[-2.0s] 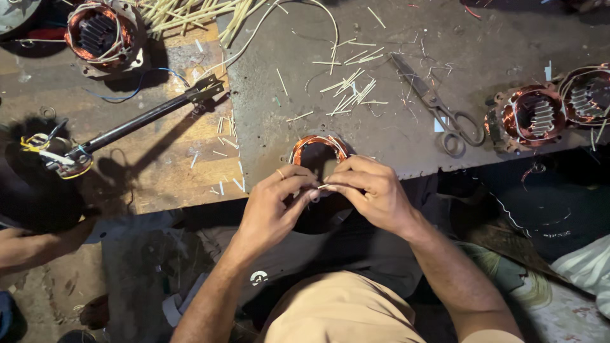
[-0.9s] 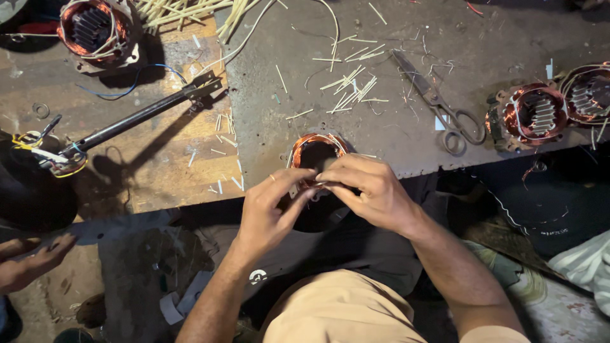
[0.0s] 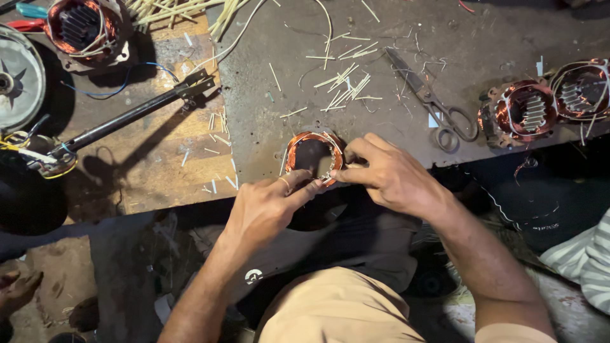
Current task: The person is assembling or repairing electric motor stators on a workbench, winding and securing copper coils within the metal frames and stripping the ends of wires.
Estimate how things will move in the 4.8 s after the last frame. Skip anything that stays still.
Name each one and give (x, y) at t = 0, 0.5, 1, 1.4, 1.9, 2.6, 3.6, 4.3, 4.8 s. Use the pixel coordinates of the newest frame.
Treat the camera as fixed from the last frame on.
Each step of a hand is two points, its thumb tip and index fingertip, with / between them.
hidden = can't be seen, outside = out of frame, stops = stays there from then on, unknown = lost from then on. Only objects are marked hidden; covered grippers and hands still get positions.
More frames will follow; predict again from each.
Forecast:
copper-wound stator with white sleeved leads: (314, 159) (312, 159) (312, 160) (310, 163) (310, 163) (307, 164) stops
left hand: (296, 198)/(319, 183) (300, 195)/(321, 185) (274, 163)/(273, 145) (267, 184)/(262, 177) (269, 183)/(263, 161) (304, 196)/(306, 189) (268, 188)/(264, 175) (288, 182)/(265, 179) (291, 185)/(272, 189)
right hand: (359, 179)/(333, 173) (348, 172)/(332, 170) (343, 219)/(351, 185) (359, 223)/(352, 200) (356, 210)/(360, 180) (325, 204)/(326, 192) (313, 190)/(311, 181) (319, 192)/(309, 184) (331, 189)/(313, 179)

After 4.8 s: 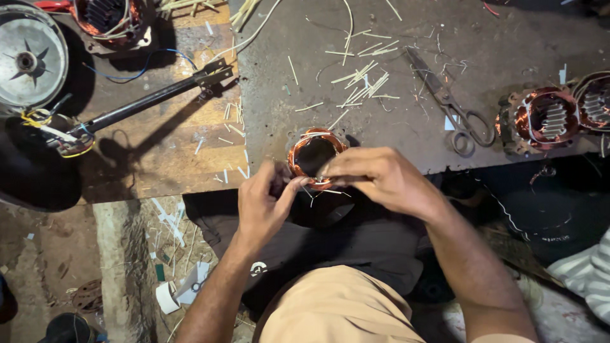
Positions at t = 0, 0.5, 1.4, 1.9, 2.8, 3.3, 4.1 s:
left hand: (303, 177)/(284, 180) (297, 190)/(326, 181) (320, 192)/(322, 182) (334, 196)/(329, 185) (303, 187)/(307, 164) (303, 192)/(306, 182) (323, 195)/(323, 184)
right hand: (345, 184)/(327, 172) (340, 187)/(318, 171) (336, 200)/(335, 188) (368, 162)/(369, 157) (363, 180)/(365, 155) (352, 187)/(355, 179) (341, 192)/(348, 182)

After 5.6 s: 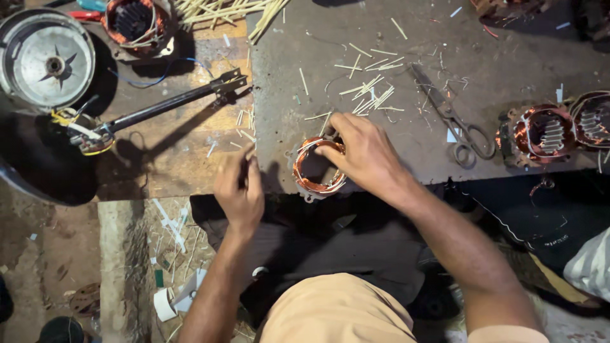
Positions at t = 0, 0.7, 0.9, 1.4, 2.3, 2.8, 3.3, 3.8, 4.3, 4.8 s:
copper-wound stator with white sleeved leads: (320, 167) (259, 38) (216, 16) (191, 14) (218, 21) stops
copper-wound stator with bare wire leads: hidden hidden hidden outside outside outside (331, 163) (335, 148) stops
left hand: (252, 159)/(250, 146) (254, 153)/(248, 141) (256, 156)/(250, 144) (256, 158)/(250, 146) (256, 164)/(253, 154) (260, 165)/(258, 155) (256, 158)/(247, 146) (329, 195)/(326, 183) (335, 233)/(343, 232) (336, 224)/(341, 231)
right hand: (318, 152)/(332, 134) (281, 17)/(305, 5) outside outside outside outside (346, 202)/(339, 177) (348, 197)/(345, 182) (355, 213)/(348, 217) (354, 220)/(348, 212)

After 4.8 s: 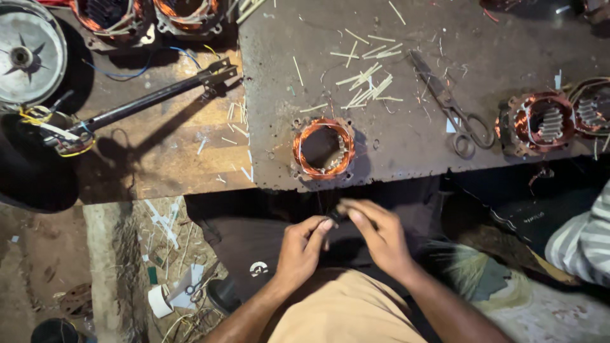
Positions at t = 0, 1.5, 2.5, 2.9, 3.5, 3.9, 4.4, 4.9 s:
left hand: (329, 219)/(335, 226) (328, 194)/(338, 182) (330, 167)/(331, 160) (331, 170)/(335, 164) (243, 229)/(238, 220) (290, 188)/(264, 155) (318, 207)/(321, 204) (346, 215)/(351, 225)
right hand: (348, 215)/(342, 207) (357, 235)/(357, 237) (327, 187)/(325, 180) (329, 184)/(331, 181) (366, 188)/(364, 176) (340, 218)/(339, 204) (372, 187)/(368, 183) (376, 209)/(368, 200)

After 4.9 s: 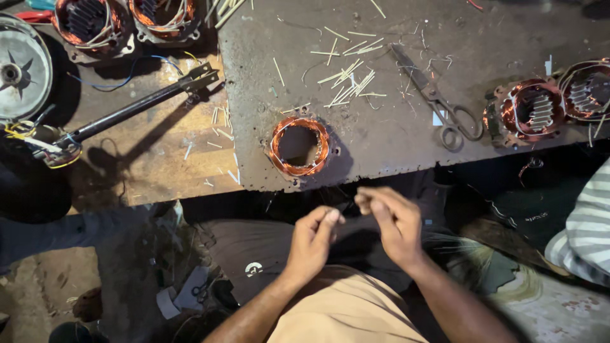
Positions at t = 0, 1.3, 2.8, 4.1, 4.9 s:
left hand: (336, 212)/(342, 222) (249, 253)/(248, 248) (344, 205)/(353, 212) (328, 161)/(326, 153) (279, 227)/(270, 216)
right hand: (364, 205)/(356, 196) (380, 185)/(381, 172) (368, 189)/(362, 177) (344, 179)/(349, 159) (351, 167)/(352, 163)

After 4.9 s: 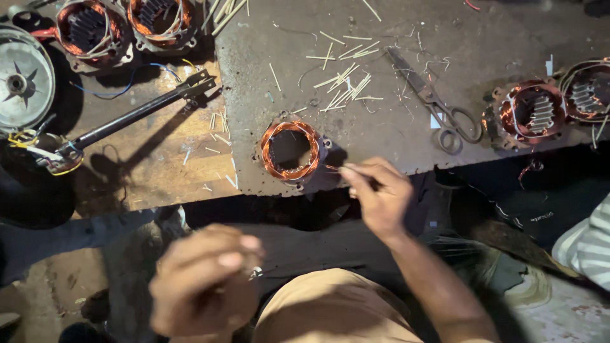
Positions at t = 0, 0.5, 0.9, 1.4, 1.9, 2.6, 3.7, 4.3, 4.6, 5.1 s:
left hand: (268, 236)/(257, 226) (302, 157)/(301, 147) (278, 237)/(272, 221) (275, 184)/(233, 149) (315, 191)/(302, 162) (309, 191)/(317, 176) (322, 215)/(334, 192) (329, 272)/(323, 258) (314, 190)/(254, 132) (333, 147)/(325, 122)
right hand: (349, 171)/(350, 168) (389, 196)/(388, 195) (340, 154)/(333, 135) (354, 196)/(355, 180) (385, 189)/(384, 187) (395, 208)/(392, 202) (389, 226)/(385, 225) (313, 151)/(321, 125) (309, 138)/(314, 130) (365, 128)/(355, 128)

